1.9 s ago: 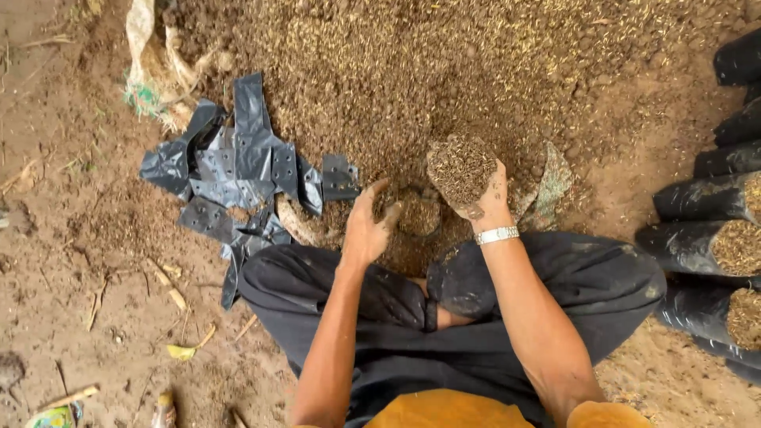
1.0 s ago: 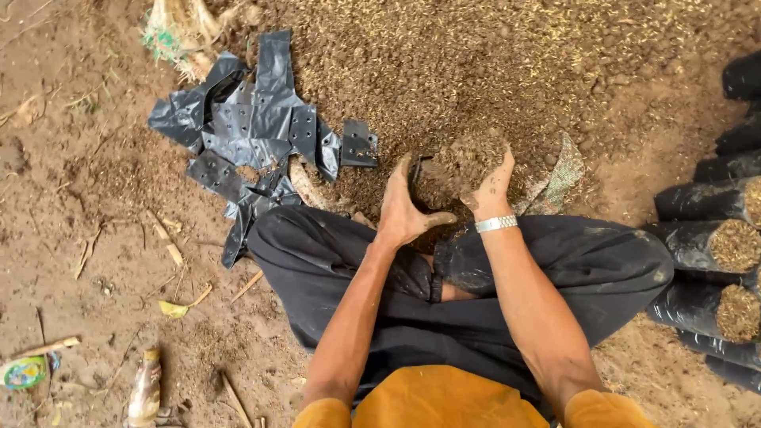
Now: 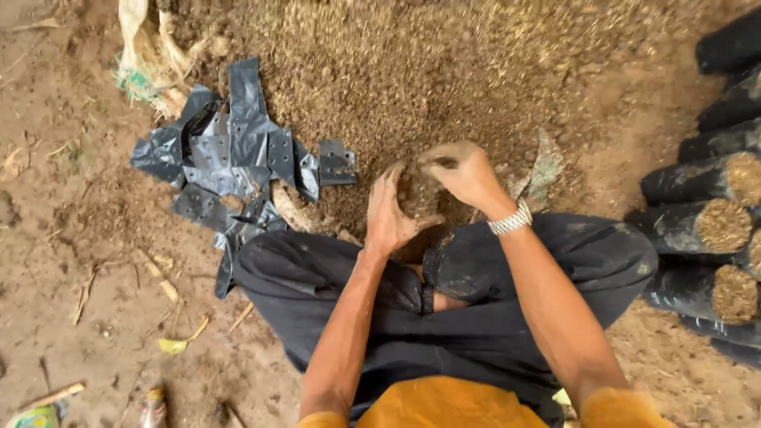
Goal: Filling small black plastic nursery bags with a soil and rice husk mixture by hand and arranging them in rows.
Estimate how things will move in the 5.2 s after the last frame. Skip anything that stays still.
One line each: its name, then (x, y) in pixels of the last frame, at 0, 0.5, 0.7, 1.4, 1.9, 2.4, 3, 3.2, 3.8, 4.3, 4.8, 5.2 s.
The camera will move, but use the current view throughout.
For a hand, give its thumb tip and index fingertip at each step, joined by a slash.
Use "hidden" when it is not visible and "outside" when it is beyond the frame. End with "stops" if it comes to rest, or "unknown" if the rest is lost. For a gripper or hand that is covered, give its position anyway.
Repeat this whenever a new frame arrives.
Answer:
left hand: (444, 225)/(403, 163) (414, 185)/(401, 167) (395, 199)/(389, 185) (407, 152)/(381, 132) (393, 194)/(386, 189) (382, 197)/(376, 189) (384, 193)/(381, 188) (418, 229)/(423, 202) (385, 181)/(381, 167) (439, 223)/(380, 162) (442, 226)/(392, 165) (441, 207)/(434, 191)
right hand: (431, 168)/(424, 154) (455, 180)/(449, 168) (433, 188)/(424, 172) (454, 162)/(451, 156) (429, 175)/(407, 156) (426, 177)/(438, 188) (439, 157)/(436, 156) (414, 142)/(420, 124) (421, 128)/(446, 137) (409, 183)/(412, 183) (409, 207)/(435, 214) (465, 159)/(464, 151)

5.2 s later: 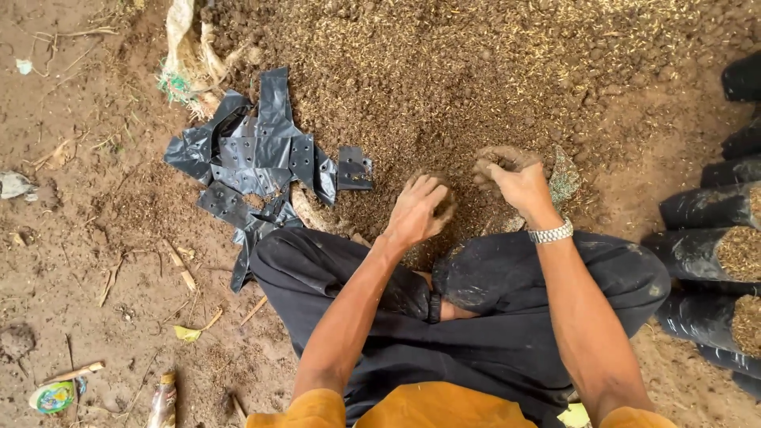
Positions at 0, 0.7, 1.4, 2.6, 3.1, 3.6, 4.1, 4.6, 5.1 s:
soil-filled black nursery bag: (435, 202) (438, 195) (426, 200) (456, 194) (442, 195) (428, 196) (564, 138) outside outside
left hand: (455, 210)/(448, 194) (474, 162)/(448, 124) (415, 194)/(399, 220) (488, 189)/(477, 159) (472, 200)/(442, 140) (451, 220)/(404, 180) (570, 176)/(540, 123) outside (708, 126)/(704, 107)
right hand: (479, 164)/(479, 156) (483, 179)/(485, 184) (445, 195)/(454, 195) (477, 178)/(491, 202) (484, 177)/(502, 203) (482, 183)/(507, 200) (596, 192)/(623, 169) (599, 192)/(637, 175) (588, 190)/(628, 176)

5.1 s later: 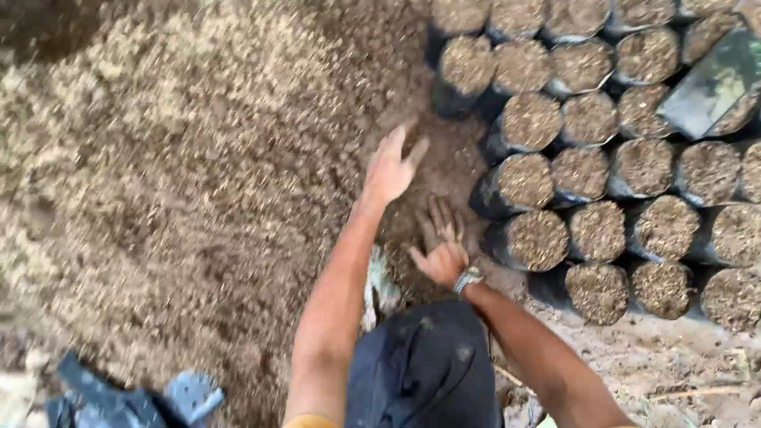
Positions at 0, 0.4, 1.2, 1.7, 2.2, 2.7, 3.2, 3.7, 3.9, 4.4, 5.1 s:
dirty woven sack: (379, 285) (379, 285) (379, 285) (379, 285) (379, 285) (379, 285) (379, 285) (347, 413) (347, 420) (357, 403) (318, 413)
left hand: (426, 141)/(416, 122) (274, 286)/(242, 260) (288, 366)/(269, 390) (225, 344)/(228, 333) (321, 402)/(293, 381) outside/(141, 419) outside/(289, 413) outside outside outside outside
right hand: (403, 246)/(419, 211) (403, 204)/(432, 210) (333, 301)/(369, 297) (253, 292)/(292, 283) (330, 329)/(325, 317) (281, 319)/(263, 307) (329, 333)/(338, 331) (352, 368)/(368, 349) (368, 369)/(400, 369) (419, 350)/(452, 350) (241, 330)/(219, 345)

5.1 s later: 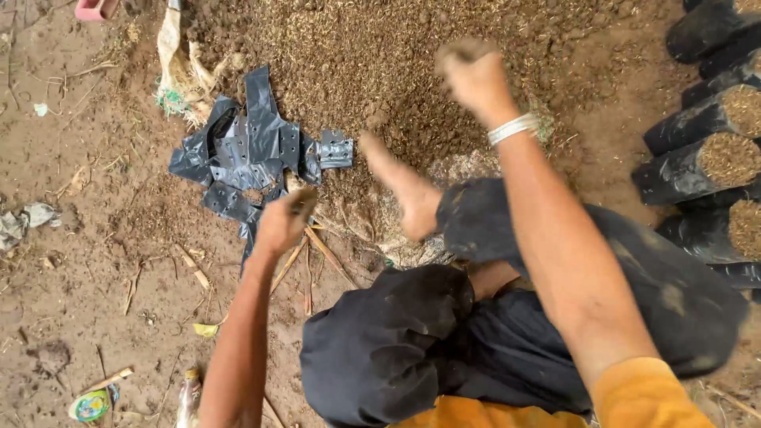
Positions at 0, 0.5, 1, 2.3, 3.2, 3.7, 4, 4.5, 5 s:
flat black perforated nursery bag: (335, 150) (335, 150) (340, 122) (423, 156) (419, 149) (413, 169) (403, 167) (403, 173) (409, 158)
left hand: (313, 205)/(316, 193) (252, 144)/(250, 139) (336, 132)/(334, 132) (424, 162)/(412, 152) (413, 160)/(416, 164) (402, 142)/(411, 164) (390, 132)/(407, 154) (398, 128)/(412, 153) (406, 139)/(412, 156)
right hand: (451, 67)/(434, 63) (449, 208)/(455, 210) (420, 163)/(417, 160) (427, 166)/(431, 166) (417, 162)/(436, 146) (422, 155)/(417, 162) (405, 160)/(402, 171) (402, 162)/(392, 174) (415, 155)/(426, 156)

